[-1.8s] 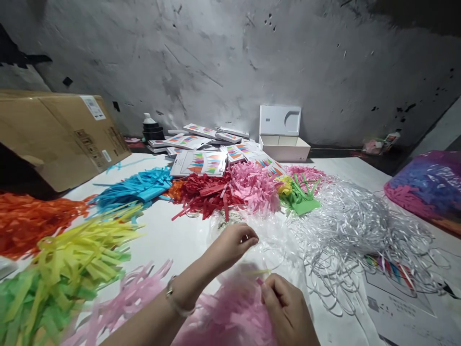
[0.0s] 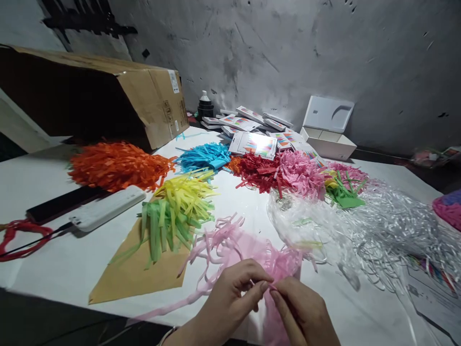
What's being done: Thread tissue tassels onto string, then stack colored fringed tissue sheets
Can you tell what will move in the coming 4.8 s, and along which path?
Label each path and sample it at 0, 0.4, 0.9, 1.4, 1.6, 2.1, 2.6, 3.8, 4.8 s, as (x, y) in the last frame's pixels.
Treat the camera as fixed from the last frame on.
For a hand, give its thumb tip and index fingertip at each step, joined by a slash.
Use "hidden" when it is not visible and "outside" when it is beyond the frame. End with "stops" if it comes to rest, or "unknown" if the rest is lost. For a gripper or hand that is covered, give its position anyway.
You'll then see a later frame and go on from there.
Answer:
pink tissue tassel: (279, 293) (268, 306) (248, 312) (153, 207) stops
pink fringed tissue sheet: (238, 250) (238, 250) (238, 250) (246, 258) (249, 274) (263, 276) (256, 270) (254, 272) (248, 278)
thin white string: (269, 284) (256, 291) hidden hidden hidden hidden hidden hidden hidden
left hand: (271, 281)/(275, 287) (259, 289)/(257, 295) (216, 279)/(215, 290) (228, 273)/(239, 269) (227, 255)/(233, 249) (255, 290)/(261, 295) (245, 294)/(258, 297) (242, 275)/(247, 284) (241, 275)/(243, 283)
right hand: (275, 296)/(269, 300) (262, 299)/(256, 301) (244, 304)/(243, 302) (255, 294)/(244, 288) (270, 304)/(258, 300) (298, 290)/(289, 279) (268, 298)/(255, 284) (265, 282)/(254, 281) (258, 279)/(251, 280)

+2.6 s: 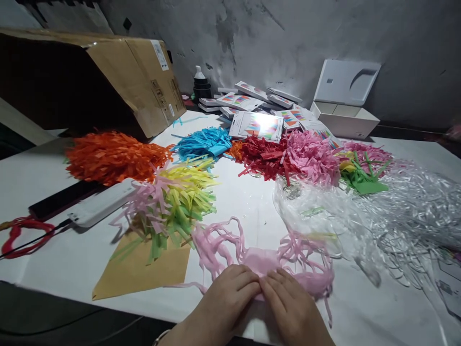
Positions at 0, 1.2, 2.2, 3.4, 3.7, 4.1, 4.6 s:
pink fringed tissue sheet: (261, 267) (259, 269) (252, 275) (250, 282) (256, 284) (260, 284) (264, 285)
left hand: (250, 292)/(264, 296) (246, 271)/(252, 281) (245, 271)/(247, 279) (248, 277)/(247, 286) (247, 279)/(245, 287) (253, 281)/(250, 289) (261, 289)/(267, 294)
right hand: (275, 301)/(260, 284) (272, 281)/(259, 278) (264, 279)/(256, 278) (261, 285)/(250, 288) (277, 290)/(268, 291) (274, 284)/(265, 287) (276, 292)/(265, 290)

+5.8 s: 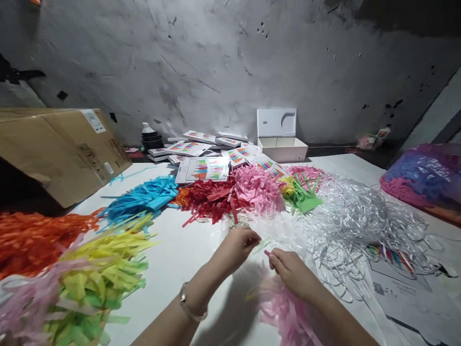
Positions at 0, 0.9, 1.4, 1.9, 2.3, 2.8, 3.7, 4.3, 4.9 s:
pink fringed tissue sheet: (285, 308) (266, 318) outside outside outside (98, 317) (8, 332) stops
stack of red fringed tissue: (212, 199) (212, 199) (212, 199) (212, 199) (212, 199) (212, 199) (192, 174) (156, 324) outside
thin white string: (262, 244) (255, 274) outside hidden hidden hidden hidden hidden hidden
left hand: (254, 242)/(259, 246) (258, 283)/(254, 274) outside/(239, 344) outside outside (69, 261)/(80, 262) (166, 129)/(170, 128) (155, 299)/(169, 262) (146, 345)/(159, 339)
right hand: (270, 255)/(273, 274) (260, 285)/(268, 305) outside outside (148, 335)/outside (156, 265)/(158, 259) (223, 198)/(225, 192) (166, 301)/(153, 290) outside

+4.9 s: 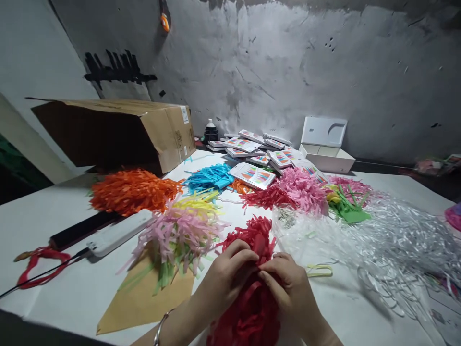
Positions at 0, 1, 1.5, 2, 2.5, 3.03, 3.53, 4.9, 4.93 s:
stack of red fringed tissue: (249, 284) (258, 279) (256, 284) (252, 284) (258, 284) (258, 282) (261, 282) (267, 184) (267, 184)
left hand: (251, 266)/(261, 264) (247, 256)/(257, 252) (248, 269)/(260, 258) (246, 270)/(257, 260) (254, 267)/(269, 263) (244, 263)/(258, 270) (251, 256)/(257, 264) (304, 243)/(309, 224) (302, 241)/(307, 228)
right hand: (263, 274)/(256, 279) (272, 232)/(271, 234) (261, 269)/(268, 279) (263, 273)/(258, 271) (264, 264)/(275, 272) (273, 253)/(265, 255) (272, 254)/(270, 260) unknown

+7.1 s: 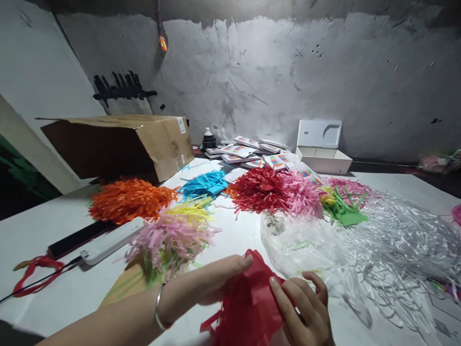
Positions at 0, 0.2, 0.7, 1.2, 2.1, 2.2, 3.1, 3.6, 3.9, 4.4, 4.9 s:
red fringed tissue sheet: (251, 303) (260, 306) (283, 297) (252, 309) (252, 310) (252, 311) (252, 305) (249, 306) (251, 307) (252, 317) (250, 311)
right hand: (287, 296)/(269, 283) (288, 293)/(275, 276) (312, 339)/(288, 315) outside/(255, 332) (271, 341)/(263, 345) (267, 345)/(261, 345) (269, 313)/(260, 312) (268, 308)/(254, 298) (270, 305)/(259, 309) (270, 320)/(258, 317) (265, 292)/(264, 298)

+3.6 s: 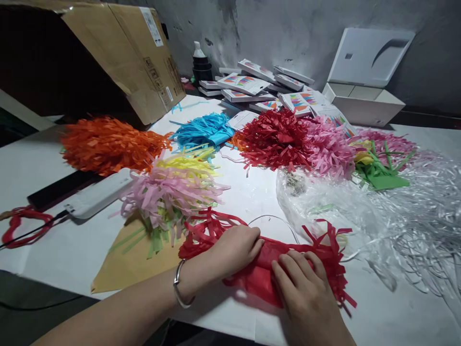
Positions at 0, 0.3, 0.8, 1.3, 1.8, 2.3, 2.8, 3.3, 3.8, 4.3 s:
red fringed tissue sheet: (265, 267) (268, 270) (269, 278) (267, 272) (266, 272) (270, 271) (267, 275) (268, 275) (270, 281) (281, 268)
left hand: (259, 240)/(252, 249) (261, 250)/(263, 245) (258, 275)/(255, 274) (253, 253)/(249, 259) (262, 263)/(258, 268) (252, 257)/(250, 261) (260, 263)/(256, 266) (258, 266)/(256, 268) (267, 268)/(262, 271) (260, 279)/(265, 275)
right hand: (289, 275)/(272, 263) (291, 271)/(278, 273) (292, 285)/(276, 279) (285, 259)/(281, 261) (278, 278)/(266, 275) (291, 258)/(288, 269) (276, 268)/(270, 277) (290, 280)/(277, 283) (283, 274)/(273, 274) (330, 248)/(322, 242)

